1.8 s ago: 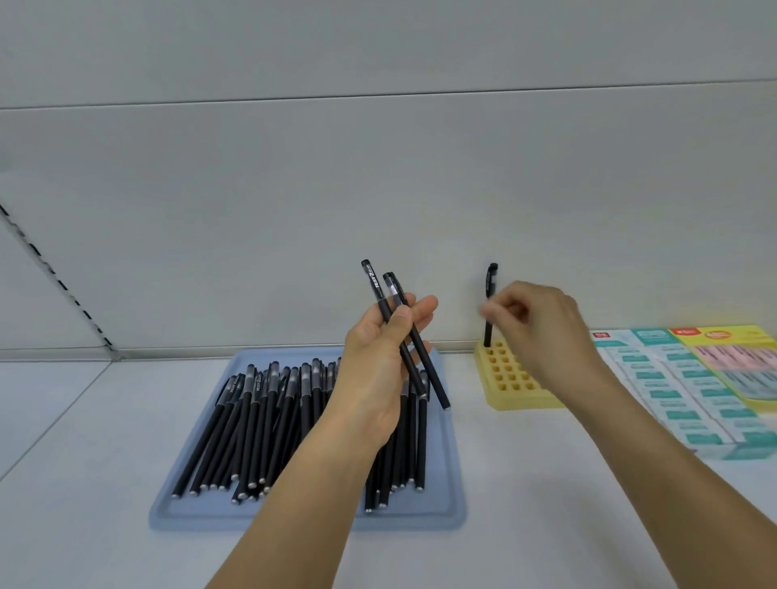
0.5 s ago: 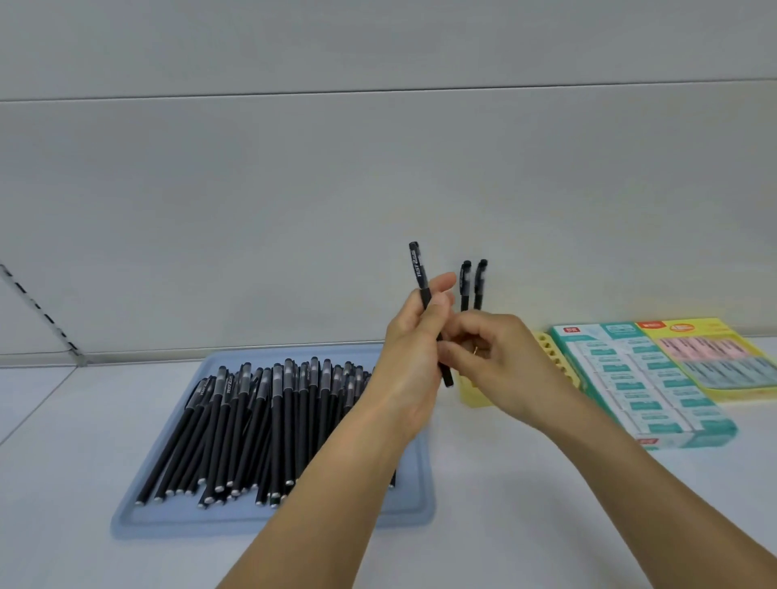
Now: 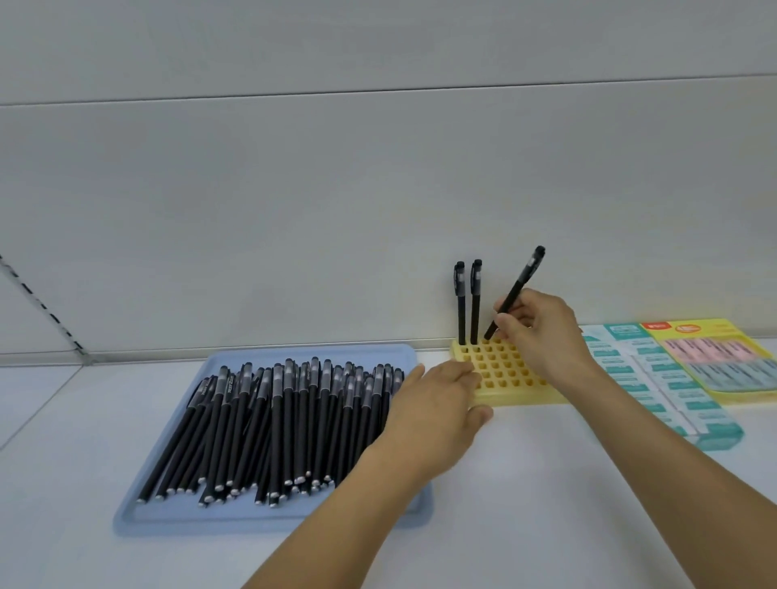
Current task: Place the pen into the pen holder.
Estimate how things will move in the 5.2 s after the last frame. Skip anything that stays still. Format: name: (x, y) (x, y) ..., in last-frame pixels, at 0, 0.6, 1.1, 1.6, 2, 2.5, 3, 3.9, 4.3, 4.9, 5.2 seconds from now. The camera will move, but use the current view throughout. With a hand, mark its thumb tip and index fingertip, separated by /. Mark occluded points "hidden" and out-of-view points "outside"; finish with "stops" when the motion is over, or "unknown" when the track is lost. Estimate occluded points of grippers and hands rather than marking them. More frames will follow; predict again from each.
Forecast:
black gel pen: (515, 293) (498, 303) stops
black gel pen: hidden hidden hidden (363, 362) (534, 301) (510, 300) stops
black gel pen: hidden hidden hidden (349, 374) (406, 361) (419, 356) (562, 291) (528, 303) stops
black gel pen: hidden hidden hidden (338, 364) (390, 353) (403, 349) (445, 343) (496, 353) (558, 299) (536, 300) (536, 300)
left hand: (488, 401)/(479, 364) (357, 377)/(311, 349) (273, 395)/(274, 396) (345, 368)/(372, 370) (398, 354)/(419, 354) (414, 347)/(432, 343) (460, 339)/(480, 341) (505, 356)/(523, 358) (494, 404)/(490, 369) (384, 393)/(348, 354) (315, 418)/(282, 389)
right hand: (499, 314)/(495, 311) (471, 338)/(476, 337) (306, 402)/(313, 411) (359, 355)/(359, 363) (532, 301)/(528, 301) (514, 307)/(528, 289) (564, 282)/(562, 286) (497, 326)/(501, 338) (566, 291)/(568, 299) (525, 319)/(535, 314) (383, 364)/(380, 369)

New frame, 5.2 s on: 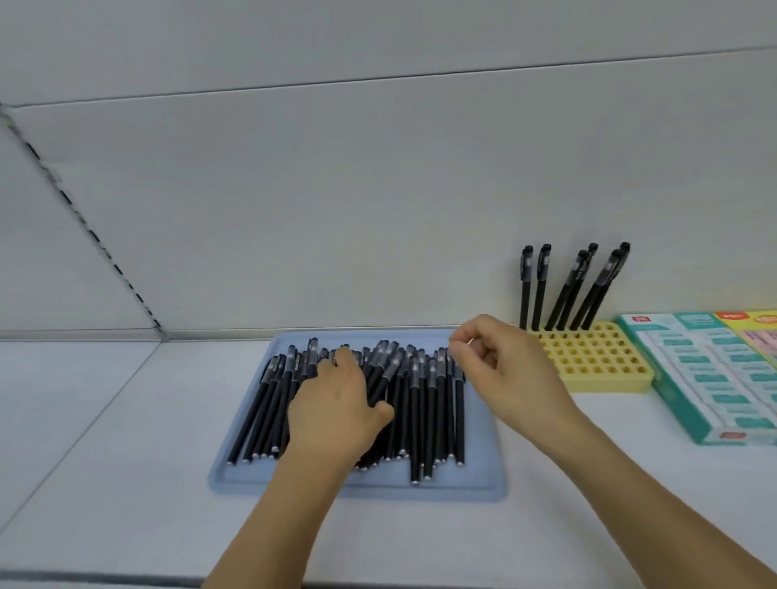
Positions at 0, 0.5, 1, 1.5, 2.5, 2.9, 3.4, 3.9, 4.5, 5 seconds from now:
black gel pen: hidden (377, 356) (652, 286) (639, 281) (648, 276) (648, 276) (648, 276) hidden hidden hidden
black gel pen: hidden (370, 346) (436, 332) (488, 327) (676, 257) (652, 280) (652, 270) hidden hidden hidden
black gel pen: hidden (378, 351) (452, 336) (500, 333) (520, 338) (513, 340) (513, 342) (569, 285) (540, 296) (540, 296)
black gel pen: hidden hidden (440, 346) (489, 341) (509, 328) (503, 330) (504, 331) (445, 336) (461, 327) (578, 284)
black gel pen: hidden (357, 355) (426, 347) (472, 346) (499, 346) (493, 348) (493, 350) (438, 352) (444, 347) (453, 345)
left hand: (383, 396)/(349, 368) (381, 345)/(396, 363) (447, 336)/(463, 335) (494, 335)/(515, 333) (524, 335)/(545, 334) (517, 335)/(538, 335) (519, 337)/(540, 336) (459, 338)/(479, 340) (458, 332)/(480, 332) (467, 331)/(493, 337)
right hand: (453, 345)/(451, 350) (389, 336)/(386, 362) (663, 264)/(654, 275) (639, 260)/(635, 268) (679, 238)/(666, 252) (652, 264)/(648, 277) (593, 282)/(593, 290) (566, 266)/(566, 284) (537, 280)/(562, 282) (578, 265)/(579, 281)

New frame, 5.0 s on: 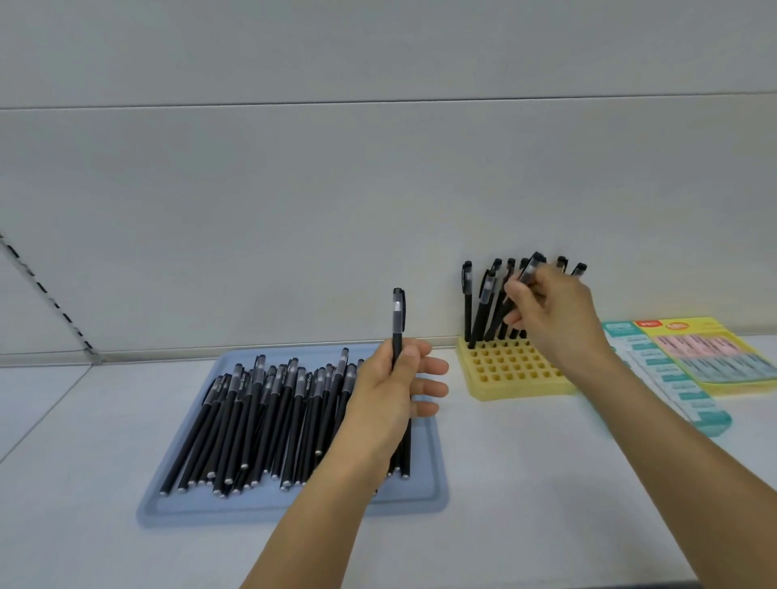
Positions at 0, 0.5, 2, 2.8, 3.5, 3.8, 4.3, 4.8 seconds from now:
black gel pen: (512, 298) (494, 308) hidden hidden hidden hidden hidden hidden
black gel pen: hidden hidden hidden (401, 401) (541, 296) (521, 303) (518, 308) hidden
black gel pen: hidden hidden hidden hidden (393, 332) (409, 340) (434, 335) (512, 307)
black gel pen: hidden hidden hidden hidden (381, 343) (398, 351) (423, 347) (444, 350)
black gel pen: hidden hidden hidden hidden (371, 356) (387, 361) (410, 358) (430, 358)
left hand: (409, 344)/(434, 350) (411, 346)/(436, 351) (381, 383)/(366, 359) (369, 398)/(333, 393) (389, 327)/(407, 335) (405, 334)/(424, 340) (432, 330)/(452, 339) (457, 334)/(476, 344)
right hand: (512, 280)/(513, 295) (489, 301)/(499, 305) (442, 356)/(452, 371) (385, 387)/(408, 410) (531, 302)/(527, 309) (513, 299)/(520, 314) (503, 316)/(519, 329) (511, 285)/(508, 303)

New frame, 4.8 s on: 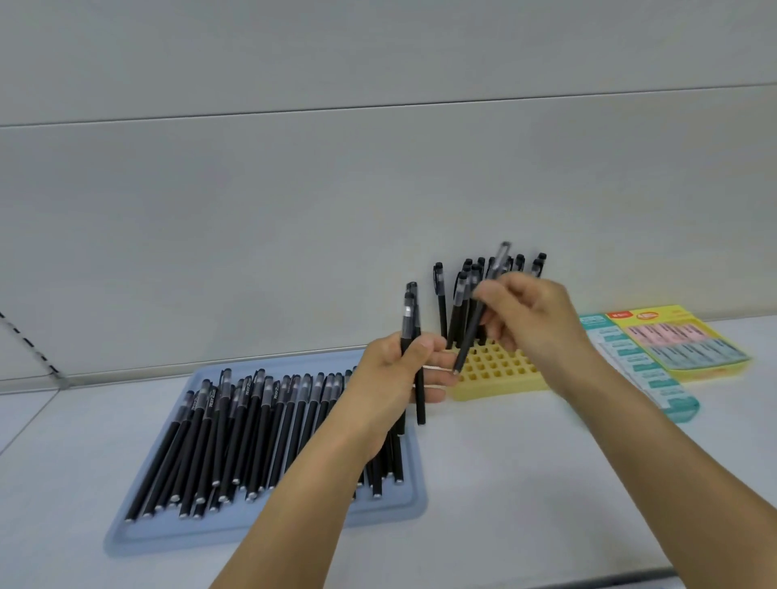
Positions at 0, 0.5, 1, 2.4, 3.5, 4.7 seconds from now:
black gel pen: (481, 307) (516, 302) hidden hidden hidden hidden
black gel pen: (416, 353) (411, 355) (427, 365) hidden hidden hidden
black gel pen: (406, 362) (399, 365) (415, 375) (421, 369) (530, 305) hidden
left hand: (427, 337)/(448, 345) (418, 335)/(442, 343) (436, 344)/(461, 356) (439, 337)/(460, 352) (482, 402)/(470, 370) (323, 385)/(337, 371)
right hand: (479, 285)/(476, 303) (513, 294)/(516, 303) (478, 302)/(482, 314) (507, 292)/(513, 301) (529, 300)/(550, 294) (379, 388)/(393, 405)

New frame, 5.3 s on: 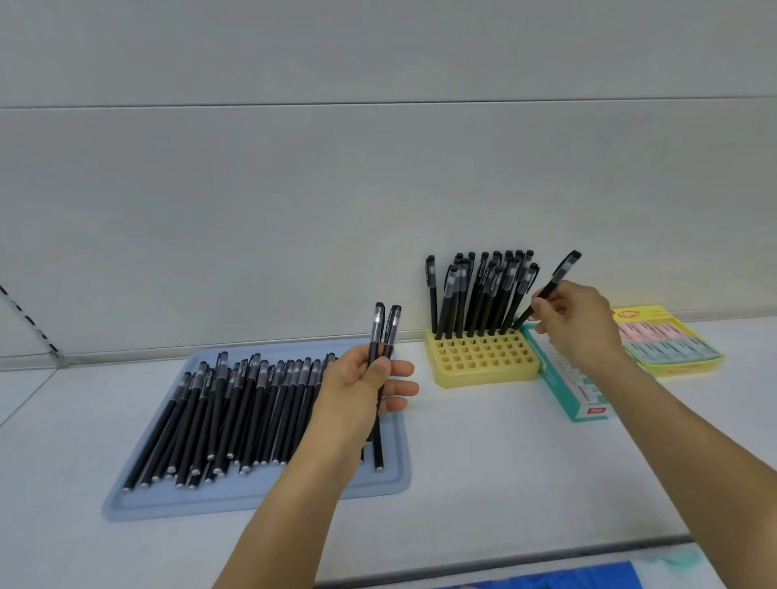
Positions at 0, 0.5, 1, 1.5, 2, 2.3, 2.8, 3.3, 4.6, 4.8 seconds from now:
black gel pen: (546, 290) (523, 301) hidden hidden hidden hidden hidden hidden hidden hidden
black gel pen: (384, 369) (387, 371) (472, 294) (446, 309) (447, 309) (448, 309) (448, 309) hidden hidden hidden
black gel pen: (373, 367) (376, 367) (361, 362) (359, 363) (458, 317) (475, 302) (457, 307) hidden hidden hidden
left hand: (380, 359)/(396, 351) (385, 358)/(399, 351) (370, 354)/(389, 350) (367, 355)/(387, 352) (437, 365)/(441, 345) (457, 400)/(447, 359) (454, 400)/(446, 361) (350, 385)/(313, 363) (368, 345)/(389, 347) (372, 347)/(393, 348)
right hand: (538, 298)/(536, 302) (515, 311)/(526, 319) (475, 278)/(479, 287) (442, 300)/(448, 309) (456, 296)/(459, 307) (473, 288)/(476, 298) (450, 293)/(465, 308) (398, 361)/(420, 375) (477, 308)/(481, 309) (468, 321)/(472, 322)

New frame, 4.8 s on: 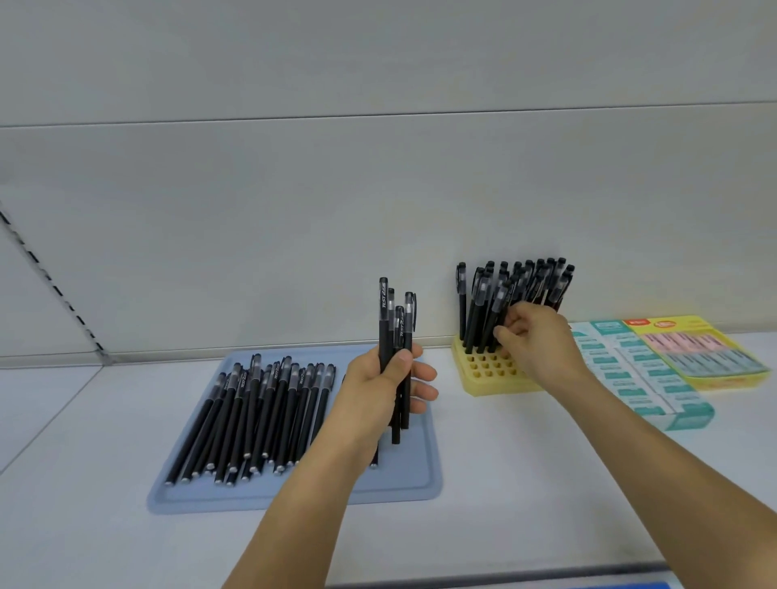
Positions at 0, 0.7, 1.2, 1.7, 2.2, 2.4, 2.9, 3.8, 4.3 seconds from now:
black gel pen: (408, 359) (545, 297) (515, 314) hidden hidden hidden hidden hidden hidden
black gel pen: (397, 374) (424, 377) (425, 374) (475, 358) (538, 312) (531, 313) hidden hidden hidden
black gel pen: (391, 352) (416, 359) (417, 356) (456, 356) (433, 360) (440, 360) (476, 354) (541, 311) hidden
black gel pen: (384, 345) (409, 349) (410, 346) (449, 344) (426, 350) (433, 350) (469, 336) (456, 349) (589, 304)
left hand: (404, 352)/(424, 354) (429, 352)/(450, 356) (430, 349)/(450, 354) (471, 353)/(493, 356) (432, 352)/(440, 364) (436, 359)/(452, 365) (470, 351)/(487, 352) (460, 352)/(471, 352) (509, 396)/(497, 366)
right hand: (497, 328)/(502, 330) (543, 282)/(538, 289) (511, 306)/(519, 325) (479, 315)/(483, 331) (547, 283)/(553, 296) (538, 286)/(544, 298) (472, 333)/(484, 353) (539, 305)/(557, 313) (581, 292)/(577, 299)

